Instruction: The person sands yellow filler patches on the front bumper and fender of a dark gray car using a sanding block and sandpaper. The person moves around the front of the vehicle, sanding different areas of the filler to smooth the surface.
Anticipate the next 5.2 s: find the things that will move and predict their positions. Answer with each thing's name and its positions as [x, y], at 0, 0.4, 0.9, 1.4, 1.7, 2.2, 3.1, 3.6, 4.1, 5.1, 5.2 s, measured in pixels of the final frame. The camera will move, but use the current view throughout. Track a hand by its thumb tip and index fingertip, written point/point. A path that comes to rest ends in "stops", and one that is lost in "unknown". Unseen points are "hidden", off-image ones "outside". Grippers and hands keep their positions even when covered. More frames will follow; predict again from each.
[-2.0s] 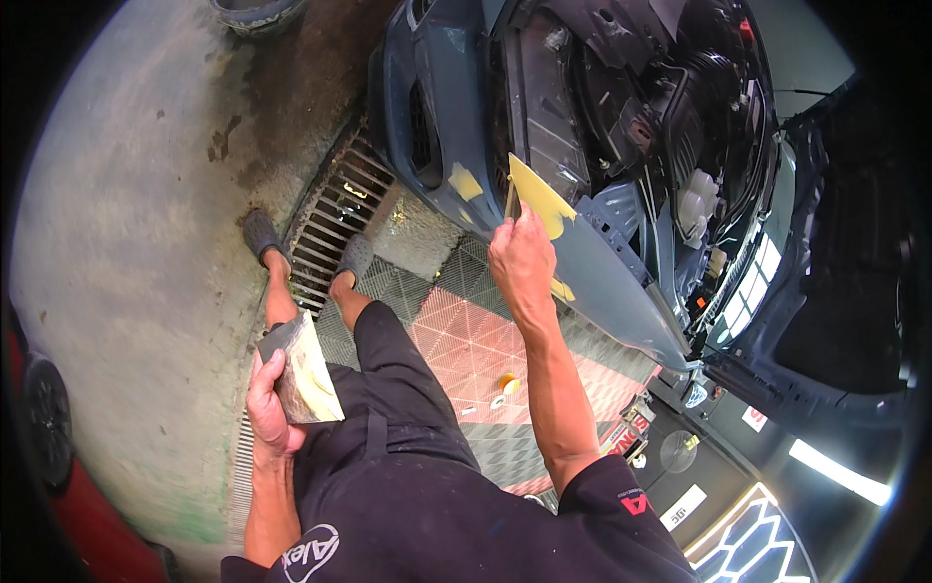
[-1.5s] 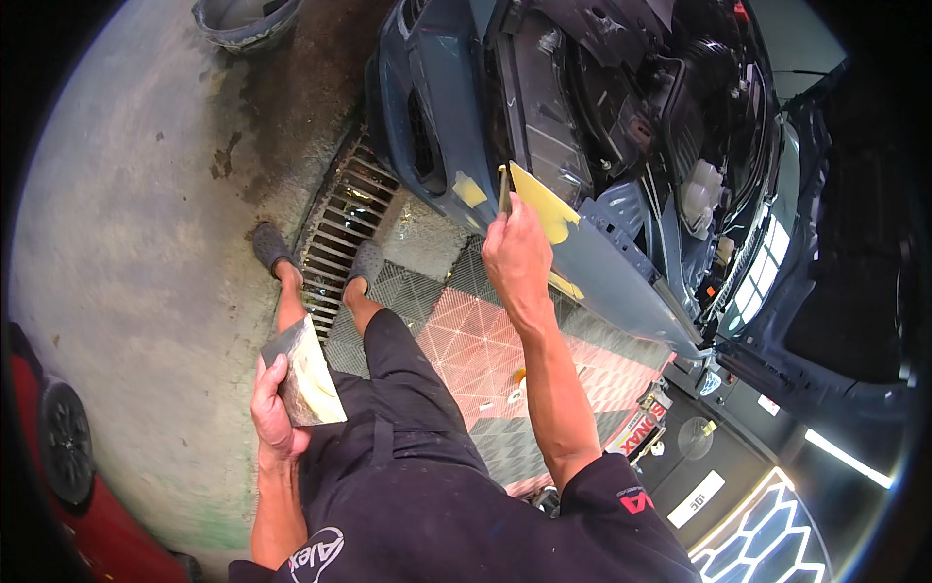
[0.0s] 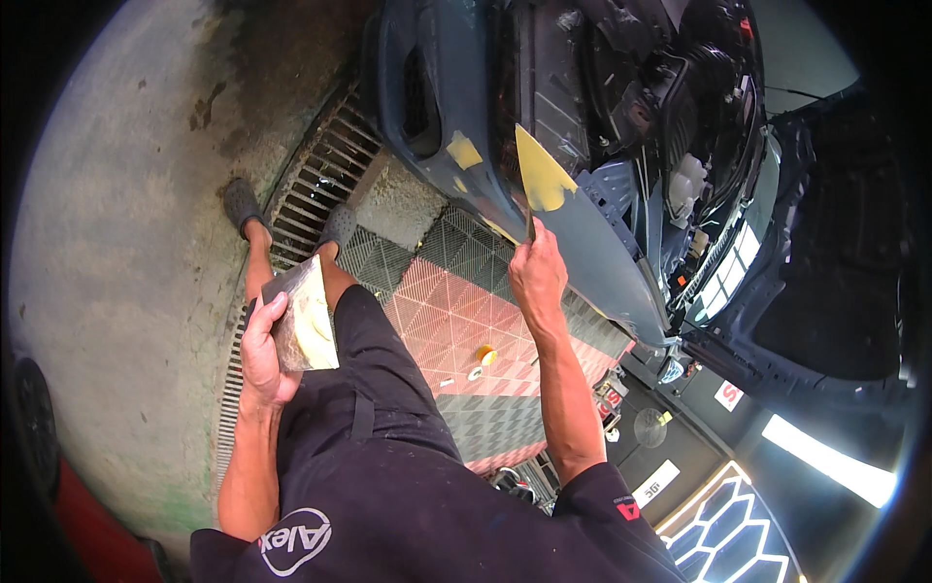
metal spreader with a blob of yellow filler: [303, 316] [285, 316] [261, 308] [304, 287] [322, 294] [360, 415] [234, 328] [181, 296] [176, 309] stops
metal spreader with dark grip and yellow-smeared edge: [530, 227] [518, 190] [512, 155] [414, 262] [363, 348] [372, 465] [411, 413] [571, 271] [560, 223] stops
left hand: [279, 295]/[291, 278] [261, 289]/[277, 268] [236, 282]/[252, 261] [284, 248]/[309, 235] [318, 259]/[333, 241] [361, 406]/[374, 385] [232, 306]/[243, 279] [183, 277]/[191, 271] [177, 288]/[185, 282] stops
right hand: [528, 242]/[535, 218] [514, 203]/[526, 181] [507, 167]/[520, 150] [403, 311]/[394, 261] [355, 396]/[339, 358] [348, 483]/[363, 489] [440, 434]/[427, 402] [543, 266]/[578, 260] [526, 213]/[557, 205] [534, 213]/[562, 206] [535, 213]/[562, 205]

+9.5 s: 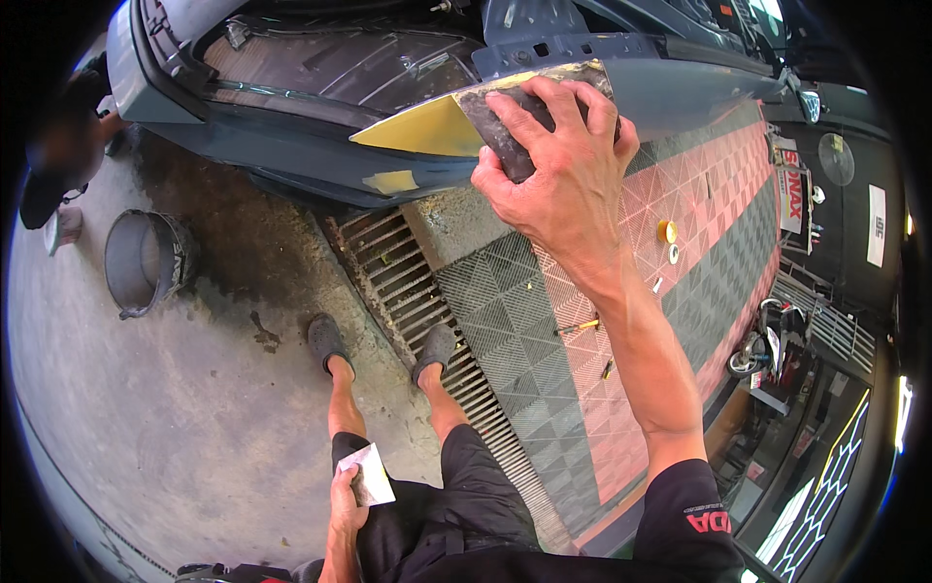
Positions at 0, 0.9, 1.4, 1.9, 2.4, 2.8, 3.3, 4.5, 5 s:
metal spreader with a blob of yellow filler: [368, 475] [371, 459] [480, 568] outside outside outside [578, 502] [456, 256] [457, 245]
metal spreader with dark grip and yellow-smeared edge: [534, 114] [649, 346] [526, 553] outside outside [566, 575] [653, 526] [623, 185] [602, 162]
left hand: [354, 467]/[357, 452] [356, 448]/[362, 430] [498, 556]/[517, 530] outside outside outside/[568, 578] [591, 492]/[615, 442] [457, 247]/[455, 239] [458, 235]/[457, 226]
right hand: [494, 159]/[495, 110] [628, 374]/[644, 341] [516, 572]/[528, 570] outside outside outside [620, 549]/[643, 545] [598, 203]/[615, 182] [576, 179]/[590, 162]

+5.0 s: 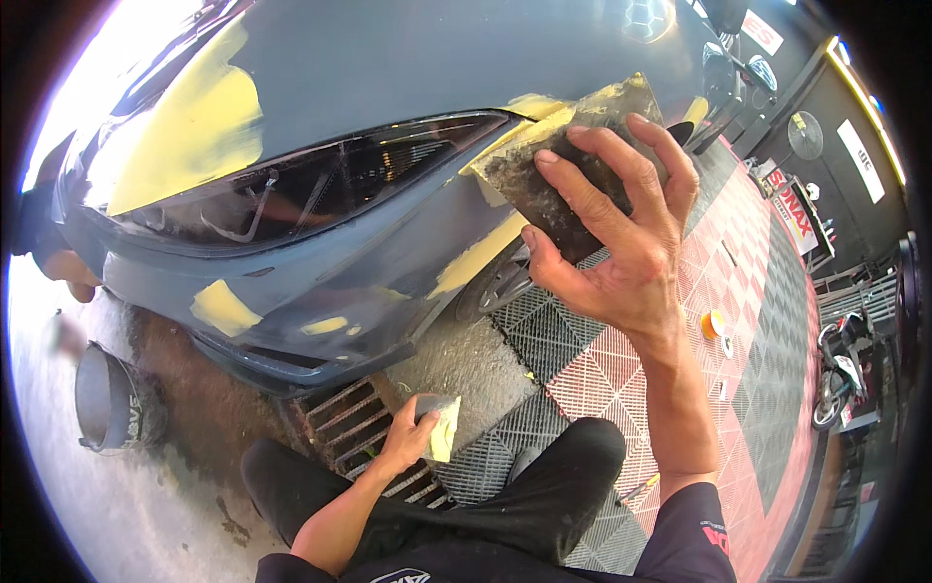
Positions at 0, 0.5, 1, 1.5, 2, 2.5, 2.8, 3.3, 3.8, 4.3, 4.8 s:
metal spreader with dark grip and yellow-smeared edge: [568, 168] [560, 161] [584, 158] [581, 150] [647, 206] [617, 230] [608, 211] [606, 196] [582, 204] [593, 197] [597, 199]
left hand: [435, 412]/[436, 400] [443, 419]/[442, 406] [445, 421]/[445, 409] [448, 423]/[448, 410] [447, 426]/[447, 414] [433, 423]/[435, 412] [440, 430]/[443, 418] stops
right hand: [542, 232]/[542, 172] [530, 228]/[532, 166] [550, 217]/[557, 157] [550, 209]/[559, 149] [617, 262]/[641, 203] [605, 281]/[587, 202] [604, 262]/[565, 174] [601, 245]/[562, 160] [571, 250]/[530, 175] [600, 251]/[553, 166] [594, 243]/[554, 165]

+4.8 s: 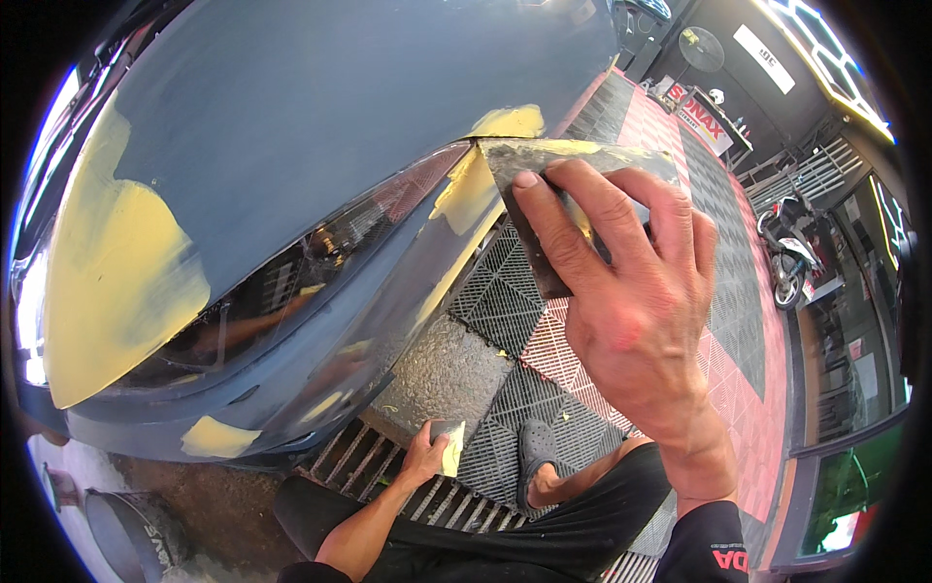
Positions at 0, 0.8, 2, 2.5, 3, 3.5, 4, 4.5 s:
metal spreader with a blob of yellow filler: [449, 446] [450, 445] [450, 446] [445, 443] [445, 442] [404, 481] [410, 485] [417, 489]
metal spreader with dark grip and yellow-smeared edge: [575, 208] [571, 207] [549, 238] [541, 307] [539, 408] [611, 226] [599, 202] [591, 188]
left hand: [445, 435]/[442, 423] [446, 435]/[442, 422] [446, 436]/[443, 423] [441, 431]/[441, 419] [414, 419]/[418, 384] [381, 473]/[380, 437] [386, 477]/[387, 444] [392, 480]/[394, 447]
right hand: [577, 250]/[527, 184] [573, 254]/[520, 187] [535, 288]/[493, 223] [523, 377]/[501, 337] [548, 458]/[513, 447] [589, 279]/[558, 208] [558, 248]/[537, 180] [572, 232]/[520, 165]

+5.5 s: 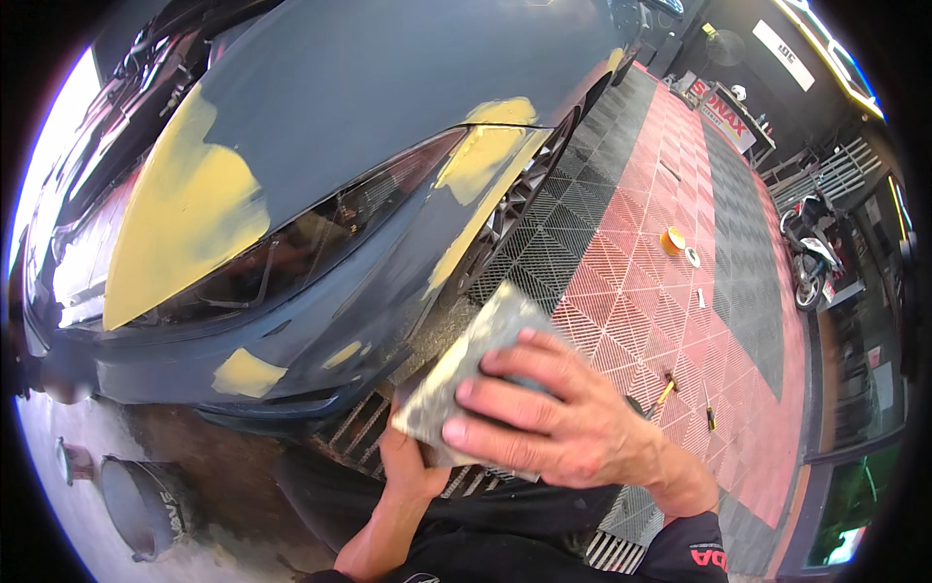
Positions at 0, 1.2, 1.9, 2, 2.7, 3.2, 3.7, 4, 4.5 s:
metal spreader with a blob of yellow filler: [419, 449] [406, 457] stops
metal spreader with dark grip and yellow-smeared edge: [488, 379] [526, 156] [517, 167] [518, 167] [517, 165] [513, 165] [492, 196] [515, 174] [499, 183]
left hand: [414, 404]/[427, 374] [385, 450]/[385, 425] [388, 458]/[388, 432] stops
right hand: [496, 442]/[448, 428] [516, 200]/[496, 162] [505, 215]/[487, 179] [506, 212]/[488, 176] [498, 207]/[489, 169] [490, 209]/[483, 168] [474, 247]/[458, 216] [497, 218]/[492, 175] [478, 231]/[467, 192]

